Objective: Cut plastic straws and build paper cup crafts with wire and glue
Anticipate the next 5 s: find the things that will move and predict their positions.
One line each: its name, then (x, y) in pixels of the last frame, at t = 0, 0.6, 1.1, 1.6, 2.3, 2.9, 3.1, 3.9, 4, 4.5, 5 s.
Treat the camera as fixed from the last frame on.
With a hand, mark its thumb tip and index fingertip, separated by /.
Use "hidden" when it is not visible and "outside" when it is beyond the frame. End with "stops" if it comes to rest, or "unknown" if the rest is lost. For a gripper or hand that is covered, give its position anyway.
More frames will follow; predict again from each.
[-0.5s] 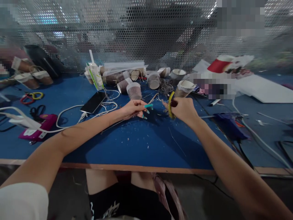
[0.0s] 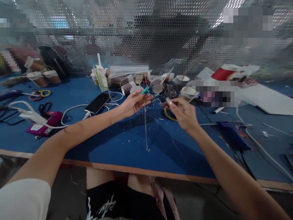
yellow and red scissors: (169, 113) (174, 109) stops
piece of twine: (145, 110) (152, 102) (154, 109) (156, 102) (152, 107) (155, 108) stops
left hand: (144, 95)/(145, 92) (146, 106)/(151, 94) (150, 113)/(154, 113) (148, 103)/(149, 97) (149, 107)/(144, 108) (149, 109)/(146, 110) (151, 109)/(147, 109) (149, 110)/(147, 109) (148, 110)/(148, 110) (150, 111)/(145, 113) (152, 108)/(146, 109)
right hand: (167, 103)/(165, 106) (158, 107)/(162, 120) (156, 107)/(160, 121) (160, 104)/(165, 118) (157, 109)/(164, 121) (159, 108)/(166, 119) (159, 108)/(166, 119) (159, 107)/(168, 117) (159, 107)/(168, 118) (158, 108)/(167, 120) (158, 111)/(167, 120)

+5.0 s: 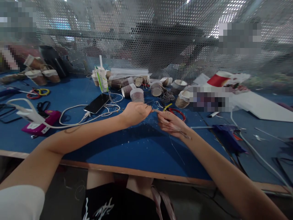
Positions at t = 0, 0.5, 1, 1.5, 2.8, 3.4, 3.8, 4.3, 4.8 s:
left hand: (151, 109)/(146, 111) (150, 108)/(144, 112) (150, 107)/(143, 112) (151, 109)/(144, 110) (151, 110)/(150, 109) (155, 107)/(148, 109) (154, 105)/(149, 106) (152, 107)/(146, 110) (153, 108)/(150, 111)
right hand: (158, 112)/(166, 121) (162, 109)/(164, 120) (163, 109)/(168, 120) (160, 111)/(165, 121) (159, 117)/(160, 123) (159, 115)/(160, 121) (161, 114)/(162, 120) (164, 108)/(162, 119) (166, 107)/(163, 115)

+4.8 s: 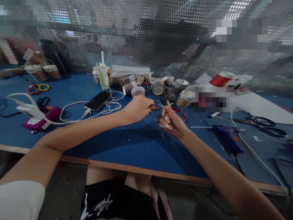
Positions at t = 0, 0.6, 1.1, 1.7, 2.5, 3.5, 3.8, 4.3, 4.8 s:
piece of twine: (159, 106) (159, 98) (155, 108) (155, 110) (157, 107) (165, 90) (165, 89) (169, 88) (165, 89)
left hand: (154, 107)/(151, 109) (154, 107)/(152, 108) (151, 105)/(145, 108) (151, 107)/(148, 107) (153, 104)/(147, 107) (155, 107)/(158, 104) (153, 104)/(155, 101) (153, 103)/(158, 98) (152, 104)/(156, 98)
right hand: (168, 106)/(164, 114) (171, 104)/(173, 115) (161, 111)/(162, 119) (161, 113)/(160, 121) (163, 113)/(161, 122) (169, 101)/(170, 112) (170, 102)/(172, 110) (171, 101)/(173, 111) (172, 109)/(171, 110)

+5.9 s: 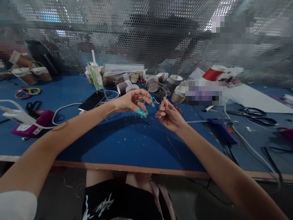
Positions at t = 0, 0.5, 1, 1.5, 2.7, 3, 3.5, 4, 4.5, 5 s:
piece of twine: (157, 84) (159, 84) (157, 85) (154, 83) (154, 98) (153, 99) (153, 98) (156, 95) (154, 93) (155, 92)
left hand: (142, 112)/(146, 97) (144, 111)/(143, 99) (142, 109)/(143, 98) (140, 107)/(144, 98) (147, 101)/(146, 104) (146, 99)/(147, 105) (147, 101)/(145, 103) (148, 99)/(146, 103) (141, 113)/(144, 110) (142, 114)/(144, 110)
right hand: (159, 100)/(165, 107) (160, 103)/(168, 106) (160, 102)/(167, 105) (162, 97)/(162, 104) (164, 105)/(163, 114) (162, 107)/(162, 113) (159, 107)/(161, 112) (168, 103)/(164, 112) (166, 107)/(166, 107) (165, 110)/(170, 109)

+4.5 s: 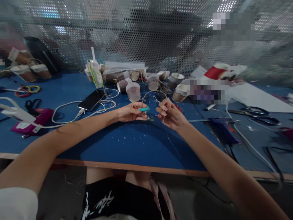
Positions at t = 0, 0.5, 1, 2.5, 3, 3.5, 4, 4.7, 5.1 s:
piece of twine: (155, 91) (155, 90) (155, 91) (152, 107) (151, 106) (151, 112) (152, 112) (151, 101) (151, 107)
left hand: (142, 112)/(145, 108) (142, 112)/(144, 108) (142, 112)/(145, 108) (147, 103)/(145, 105) (146, 100)/(145, 102) (150, 104)/(143, 106) (149, 105)/(144, 108) (146, 95)/(145, 97) (149, 103)/(143, 104)
right hand: (167, 106)/(167, 105) (165, 108)/(171, 108) (168, 110)/(168, 107) (154, 115)/(155, 114) (153, 114)/(152, 113) (154, 117)/(154, 115) (153, 117)/(154, 116) (154, 113)/(154, 111) (151, 115)/(153, 115)

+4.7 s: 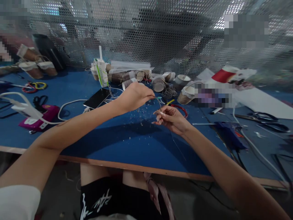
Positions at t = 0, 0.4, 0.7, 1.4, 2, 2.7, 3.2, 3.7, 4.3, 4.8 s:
piece of twine: (159, 103) (158, 109) (158, 110) (162, 101) (162, 102) (161, 101) (161, 101) (162, 101) (157, 107) (158, 108)
left hand: (153, 96)/(152, 98) (157, 105)/(149, 105) (155, 105)/(148, 107) (157, 101)/(159, 96) (157, 108)/(163, 96) (156, 102)/(163, 90) (155, 101)/(157, 96) (155, 102)/(155, 98) (151, 105)/(161, 100) (150, 103)/(151, 106)
right hand: (161, 115)/(161, 113) (158, 116)/(160, 117) (156, 119)/(159, 119) (169, 103)/(170, 106) (172, 103)/(173, 104) (169, 105)/(171, 107) (170, 104)/(171, 104) (170, 103)/(170, 106) (162, 109)/(161, 113) (163, 117)/(164, 117)

